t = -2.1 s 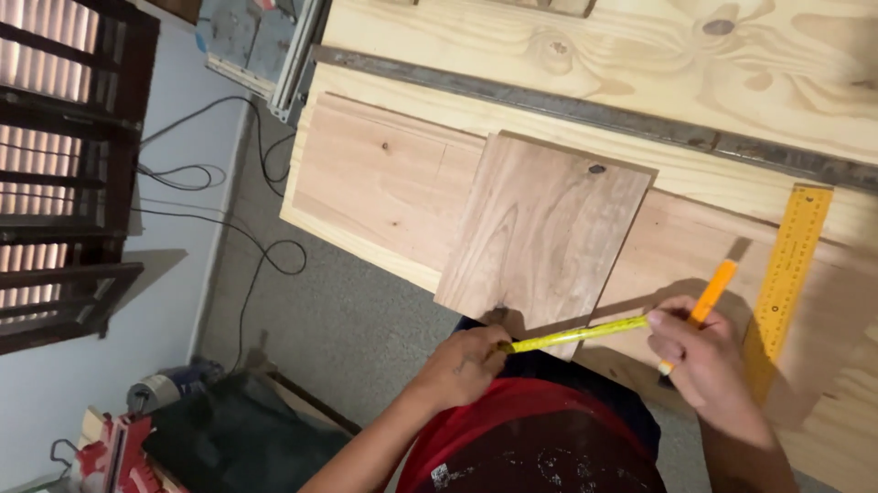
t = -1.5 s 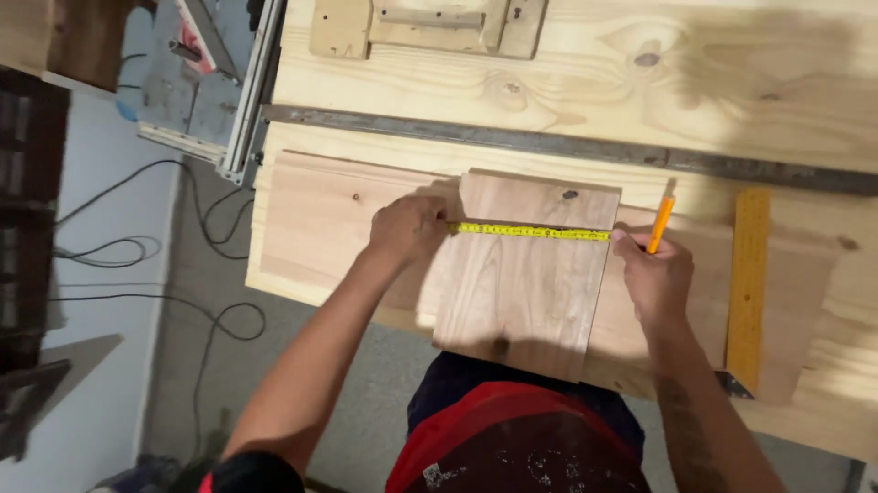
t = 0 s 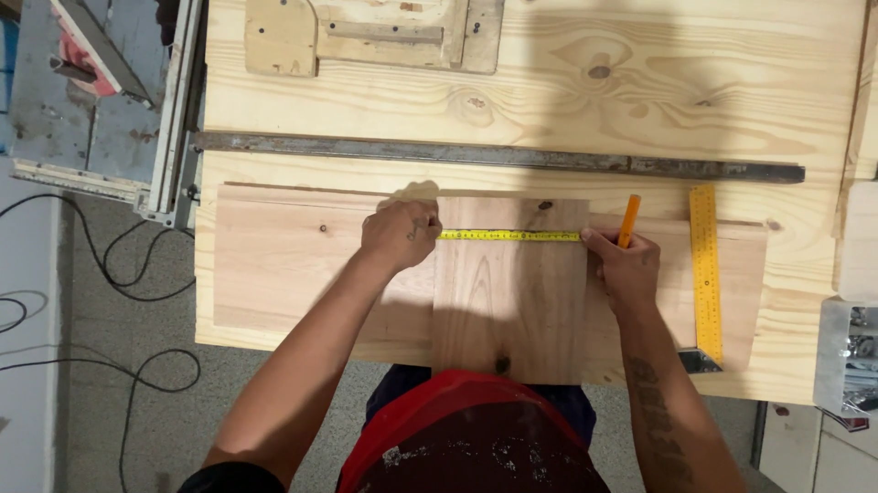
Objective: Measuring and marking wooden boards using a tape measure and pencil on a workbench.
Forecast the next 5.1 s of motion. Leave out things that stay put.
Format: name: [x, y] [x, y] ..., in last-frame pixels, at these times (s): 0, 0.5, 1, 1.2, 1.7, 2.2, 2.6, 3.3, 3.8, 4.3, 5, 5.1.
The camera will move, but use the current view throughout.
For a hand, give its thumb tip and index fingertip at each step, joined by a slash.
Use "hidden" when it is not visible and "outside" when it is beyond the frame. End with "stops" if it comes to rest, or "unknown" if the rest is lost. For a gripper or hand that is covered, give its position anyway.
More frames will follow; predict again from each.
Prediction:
yellow tape measure: [505, 236] [465, 268] [499, 274] [529, 257] [536, 232] [554, 238] [556, 241] [559, 256] [563, 269] [561, 278] [562, 270] [562, 269]
orange carpenter pencil: [628, 222] [561, 308] [566, 323] [601, 302] [605, 247] [622, 263] [630, 282] [597, 303] [595, 314] [609, 328] [655, 286] [658, 292]
left hand: [435, 226]/[435, 233] [481, 286]/[483, 293] [512, 277]/[529, 288] [486, 245]/[486, 248] [440, 228]/[431, 220] [464, 211]/[460, 211] [460, 210]/[457, 198] [498, 203]/[494, 205] [501, 214]/[500, 210] [516, 228]/[498, 209] stops
right hand: [582, 231]/[589, 239] [510, 323]/[519, 282] [570, 342]/[550, 303] [614, 315]/[591, 283] [628, 264]/[613, 247] [629, 274]/[618, 266] [634, 291]/[621, 266] [616, 315]/[614, 288] [622, 314]/[630, 333] [616, 336]/[626, 329] [640, 251]/[627, 261] [625, 252]/[632, 265]

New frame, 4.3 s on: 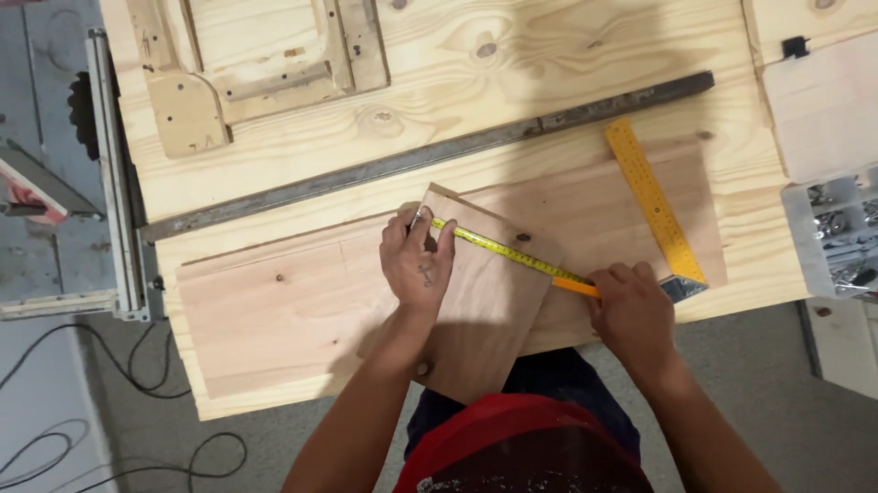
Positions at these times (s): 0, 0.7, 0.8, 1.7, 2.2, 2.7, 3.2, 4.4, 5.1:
orange carpenter pencil: [578, 288] [594, 234] [598, 239] [609, 268] stops
left hand: [453, 222]/[429, 210] [460, 222]/[435, 208] [459, 221]/[434, 206] [446, 214]/[438, 199] [431, 220]/[436, 202] [441, 219]/[437, 200] [437, 217]/[435, 199] [434, 220]/[437, 198] [445, 219]/[440, 198]
right hand: [586, 293]/[593, 283] [567, 205]/[561, 219] [555, 211]/[567, 221] [567, 251]/[577, 255] [559, 250]/[571, 254] [558, 251]/[567, 252] [551, 249]/[559, 250] [556, 247]/[562, 248] [565, 245]/[572, 249]

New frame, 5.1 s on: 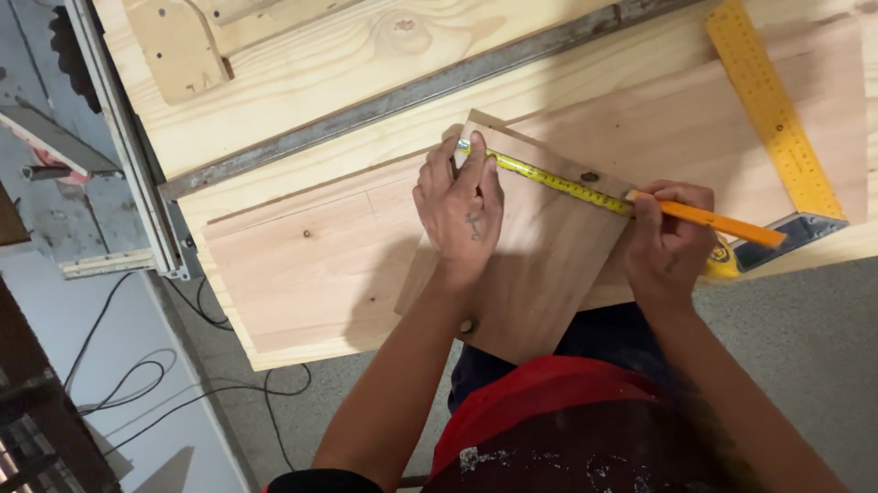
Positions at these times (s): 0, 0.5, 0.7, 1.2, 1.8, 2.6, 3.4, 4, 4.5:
short wooden board: [519, 244] [519, 244] [519, 244] [522, 220] [508, 196] [500, 187] stops
yellow tape measure: [579, 192] [589, 192] [590, 191] [555, 208] [551, 258] [569, 269] [590, 258] [558, 260] [567, 251]
orange carpenter pencil: [707, 218] [723, 210] [724, 206] [598, 221] [589, 280] [607, 278] [703, 221] [674, 206] [665, 200]
left hand: [489, 163]/[482, 136] [493, 155]/[483, 131] [492, 156]/[481, 132] [459, 186]/[448, 169] [455, 274]/[433, 250] [528, 311]/[461, 290] [572, 282]/[577, 260] [576, 284]/[578, 249] [623, 280]/[577, 246]
right hand: [647, 191]/[657, 196] [664, 184]/[670, 189] [671, 180]/[675, 181] [638, 206]/[623, 202] [613, 253]/[602, 252] [621, 249]/[608, 251] [634, 226]/[631, 250] [604, 229]/[623, 216] [605, 211]/[609, 208]

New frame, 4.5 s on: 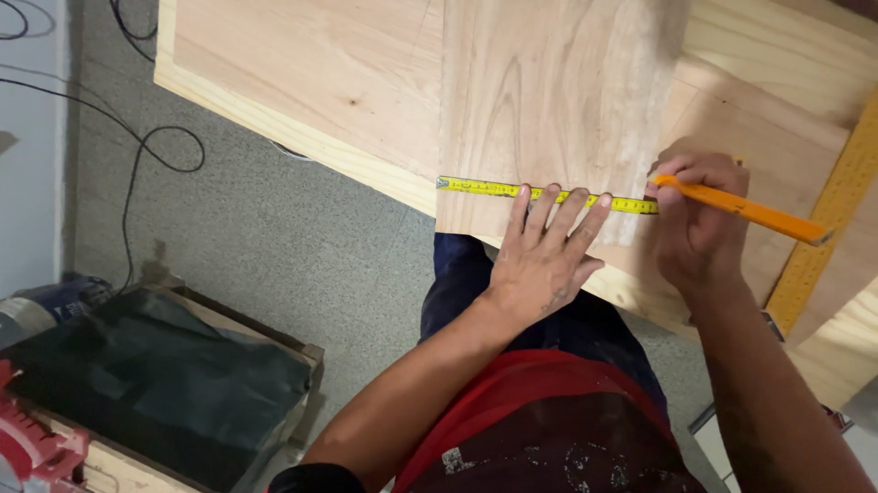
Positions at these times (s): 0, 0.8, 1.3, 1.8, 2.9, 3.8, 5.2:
short wooden board: [556, 99] [554, 98] [566, 113] stops
yellow tape measure: [583, 200] [584, 198] [583, 195] [572, 200] [579, 211] [575, 217] [574, 218]
orange carpenter pencil: [741, 207] [655, 257] [756, 211] [727, 184] [732, 205] [716, 235] [715, 232]
left hand: [600, 263]/[604, 199] [580, 244]/[538, 185] [513, 240]/[456, 193] [506, 241]/[455, 190] [497, 235]/[453, 199] [488, 236]/[451, 195] [487, 234]/[450, 193]
right hand: [673, 179]/[680, 178] [641, 205]/[629, 207] [677, 182]/[681, 174] [650, 198]/[662, 179] [655, 207]/[666, 194] [644, 223]/[649, 224] [641, 222]/[647, 223]

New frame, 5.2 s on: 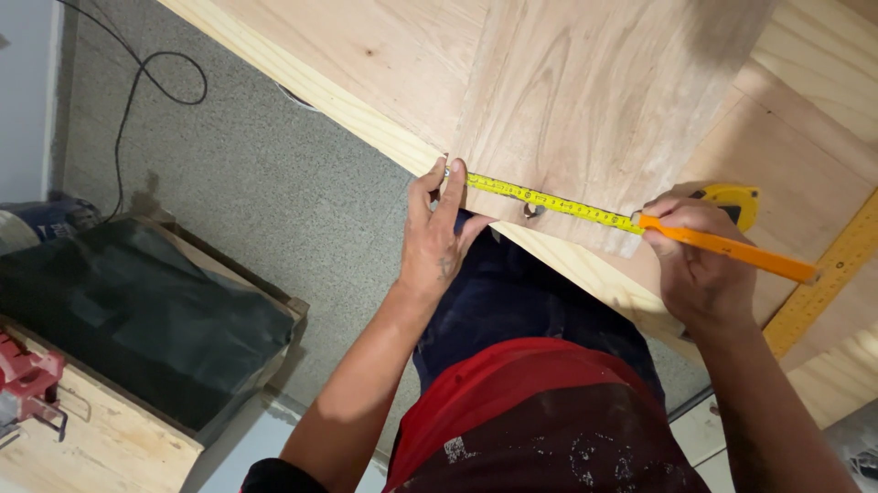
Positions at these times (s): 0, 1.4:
yellow tape measure: [583, 211] [679, 272]
orange carpenter pencil: [728, 248] [723, 321]
left hand: [488, 214]/[456, 165] [556, 262]/[557, 231]
right hand: [653, 225]/[659, 227] [683, 292]/[715, 269]

